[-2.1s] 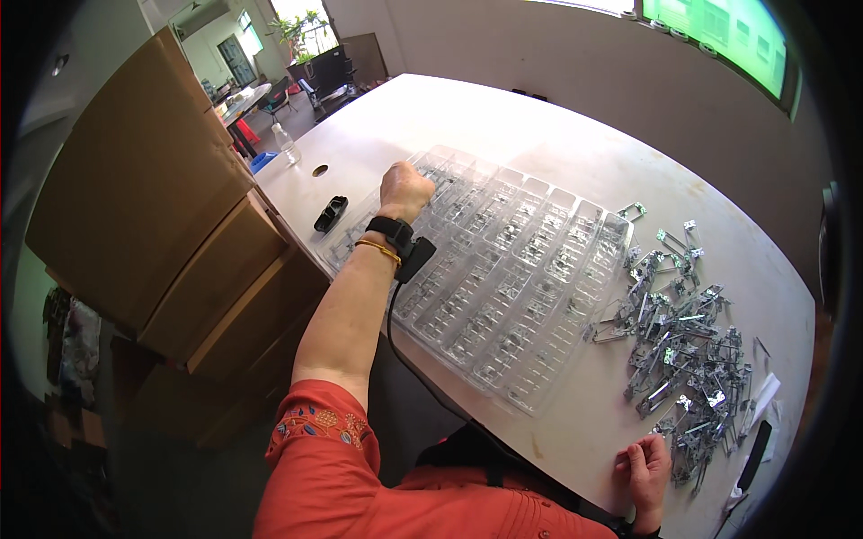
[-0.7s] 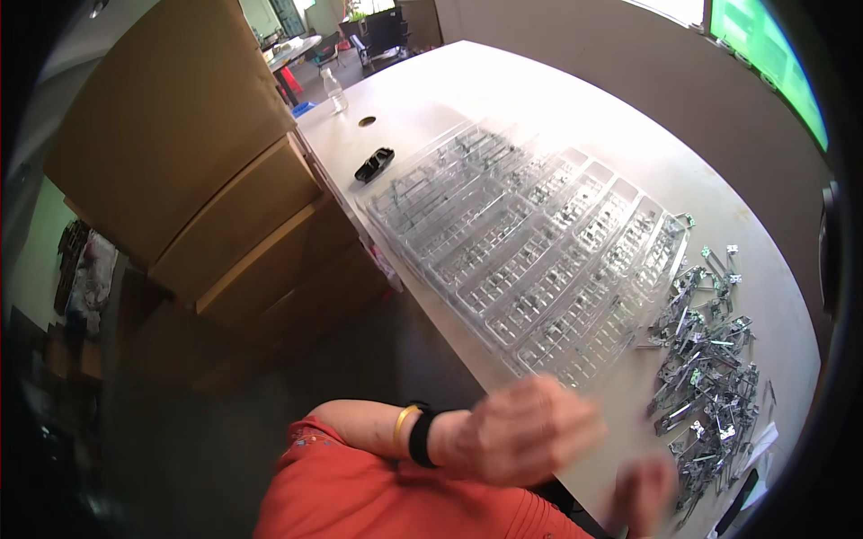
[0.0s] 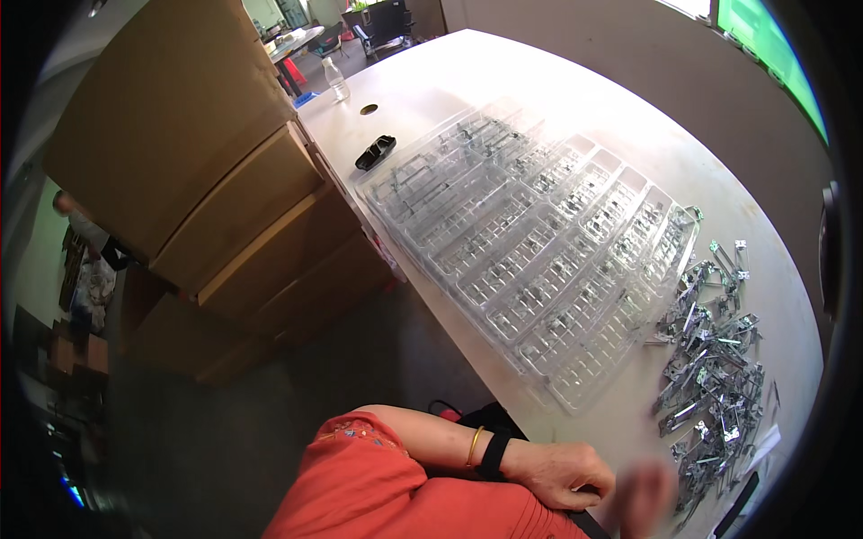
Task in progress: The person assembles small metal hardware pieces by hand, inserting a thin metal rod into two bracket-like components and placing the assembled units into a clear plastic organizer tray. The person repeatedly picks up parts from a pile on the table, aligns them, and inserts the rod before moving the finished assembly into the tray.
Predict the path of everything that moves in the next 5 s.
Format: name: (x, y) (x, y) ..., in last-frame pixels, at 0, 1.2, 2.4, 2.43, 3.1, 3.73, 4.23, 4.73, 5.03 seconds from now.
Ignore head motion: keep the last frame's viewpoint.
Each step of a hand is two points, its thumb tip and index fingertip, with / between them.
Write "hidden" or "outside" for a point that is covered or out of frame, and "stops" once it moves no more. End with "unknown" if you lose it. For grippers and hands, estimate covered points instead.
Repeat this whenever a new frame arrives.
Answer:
metal frame bracket with two end plates: hidden hidden hidden hidden hidden hidden (691, 450) (695, 432) (708, 424)
metal frame bracket with two end plates: hidden (679, 415) (671, 415) (669, 415) (648, 410) stops
left hand: (587, 502)/(584, 497) (590, 480)/(594, 477) (657, 416)/(650, 416) (654, 417)/(648, 417) (628, 410)/(624, 406) (674, 483)/(704, 461) (675, 461)/(698, 453) (671, 450)/(688, 446) (678, 448)/(701, 441)
right hand: (643, 470)/(639, 470) (608, 486)/(616, 490) (610, 504)/(615, 504) (610, 504)/(615, 504) (612, 500)/(618, 501) (607, 505)/(613, 502) (607, 504)/(613, 500) (612, 503)/(616, 500) (615, 501)/(620, 499)

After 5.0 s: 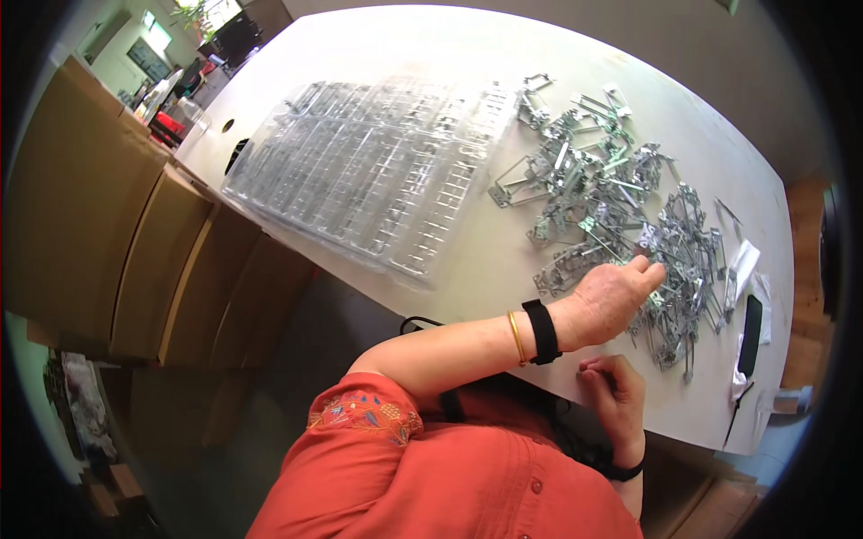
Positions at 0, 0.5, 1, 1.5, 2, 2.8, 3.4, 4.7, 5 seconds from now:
metal frame bracket with two end plates: (647, 259) (653, 254) (654, 247) (640, 242) (636, 250) (605, 235) (581, 291) (509, 301) (514, 296)
left hand: (626, 295)/(648, 279) (648, 285)/(653, 272) (651, 280)/(658, 263) (633, 265)/(645, 249) (627, 249)/(630, 240) (608, 224)/(612, 225) (568, 296)/(579, 279) (499, 333)/(508, 323) (504, 327)/(511, 317)
right hand: (588, 376)/(592, 371) (591, 368)/(594, 365) (589, 365)/(592, 362) (585, 366)/(587, 362) (579, 365)/(583, 363) (578, 364)/(583, 362) (579, 365)/(584, 362) (547, 333)/(555, 330) (545, 317)/(556, 316)

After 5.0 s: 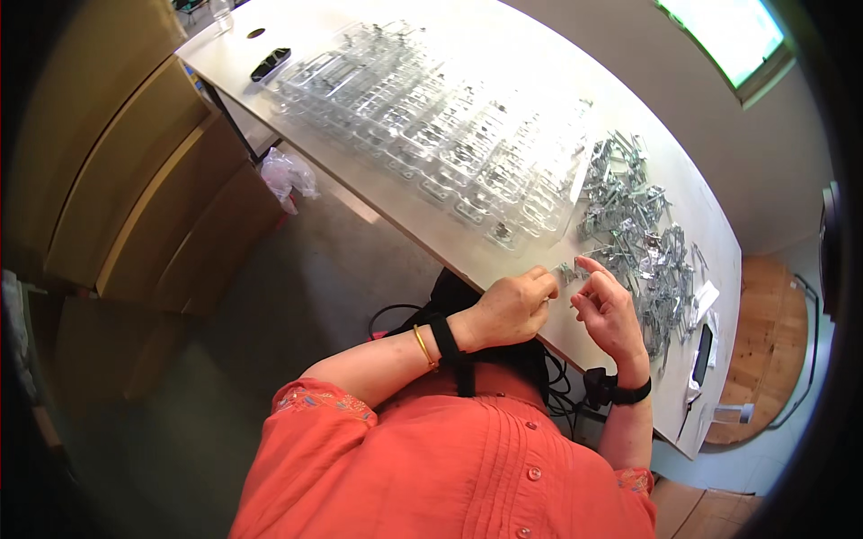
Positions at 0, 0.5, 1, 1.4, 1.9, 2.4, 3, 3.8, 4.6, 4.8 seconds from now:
metal frame bracket with two end plates: (557, 276) (561, 274) (566, 269) hidden hidden hidden (577, 256) (561, 288) stops
left hand: (542, 302)/(551, 294) (546, 294)/(553, 290) (550, 285)/(556, 279) (552, 272)/(557, 267) (550, 265)/(561, 259) (551, 263)/(561, 257) (567, 288)/(569, 277) (556, 304)/(559, 283) (552, 303)/(549, 287) (552, 303)/(548, 287)
right hand: (575, 300)/(586, 299) (567, 289)/(575, 287) (586, 279)/(596, 281) (590, 283)/(597, 286) (596, 287)/(600, 292) (592, 289)/(599, 295) (602, 305)/(606, 310) (589, 327)/(590, 328) (582, 333)/(587, 330) (583, 333)/(587, 330)

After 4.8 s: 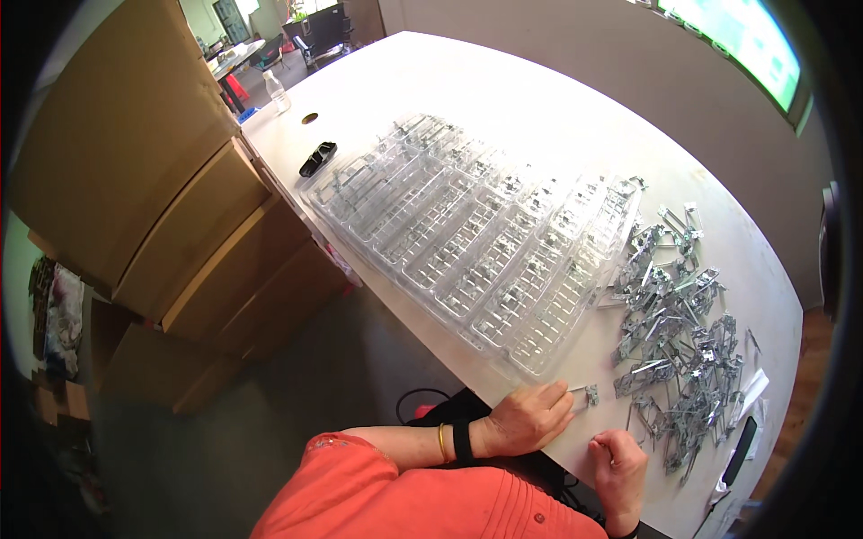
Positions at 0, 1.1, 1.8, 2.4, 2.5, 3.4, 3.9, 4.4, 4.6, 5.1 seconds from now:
metal frame bracket with two end plates: (576, 398) (575, 400) (575, 399) (571, 398) (569, 397) (581, 416) (577, 414) (584, 427) (582, 425) (576, 428)
left hand: (569, 415)/(566, 401) (567, 418)/(565, 404) (567, 419)/(565, 405) (559, 419)/(563, 403) (557, 417)/(561, 402) (560, 429)/(575, 417) (576, 443)/(585, 432) (561, 448)/(574, 442) (555, 449)/(575, 436) (545, 463)/(573, 450)
right hand: (596, 446)/(600, 444) (596, 442)/(598, 441) (595, 444)/(597, 442) (589, 448)/(595, 448) (589, 447)/(596, 447) (581, 460)/(592, 457) (615, 454)/(624, 453) (608, 453)/(617, 448) (604, 452)/(613, 445) (602, 450)/(609, 441)

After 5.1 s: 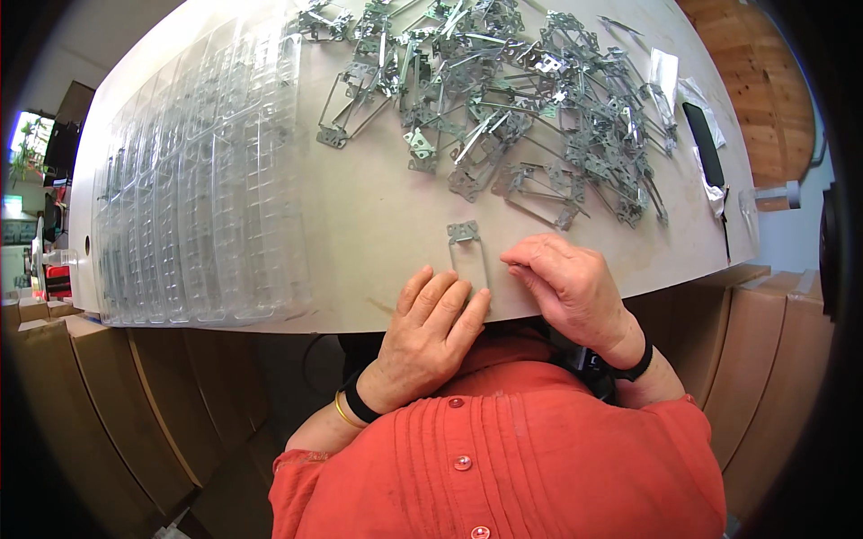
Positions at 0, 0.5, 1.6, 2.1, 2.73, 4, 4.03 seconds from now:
metal frame bracket with two end plates: (469, 265) (482, 290) (455, 276) stops
left hand: (475, 323)/(484, 294) (475, 328)/(467, 295) (427, 282)/(409, 251) (421, 279)/(406, 244) (420, 284)/(411, 277) stops

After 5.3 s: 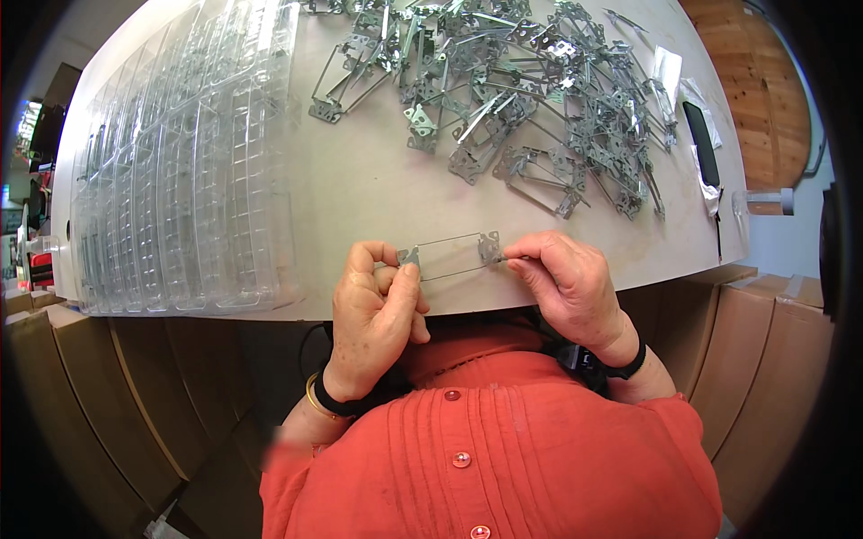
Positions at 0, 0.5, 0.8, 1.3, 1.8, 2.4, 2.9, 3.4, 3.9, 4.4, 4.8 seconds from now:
metal frame bracket with two end plates: (449, 256) (448, 256) (448, 256) (451, 259) (454, 262) (455, 270) (438, 263) (440, 263) (435, 265) stops
thin metal rod: (507, 259) (503, 259) (502, 260) (508, 257) (490, 281) (493, 270) (496, 260) (491, 263) (486, 257) (488, 255) (496, 250)
left hand: (410, 267)/(400, 260) (410, 265)/(400, 261) (411, 266)/(401, 262) (412, 265)/(403, 257) (426, 260)/(409, 228) (441, 264)/(436, 241) (427, 258)/(432, 247) (428, 257)/(435, 239) (409, 268)/(420, 252) (427, 273)/(425, 251) (442, 292)/(433, 250)
right hand: (514, 264)/(516, 255) (507, 265)/(515, 257) (507, 264)/(515, 258) (514, 260)/(526, 255) (496, 288)/(502, 278) (495, 283)/(502, 270) (499, 265)/(502, 256) (496, 265)/(495, 254) (496, 263)/(492, 251) (496, 262)/(492, 250) (499, 255)/(499, 241)

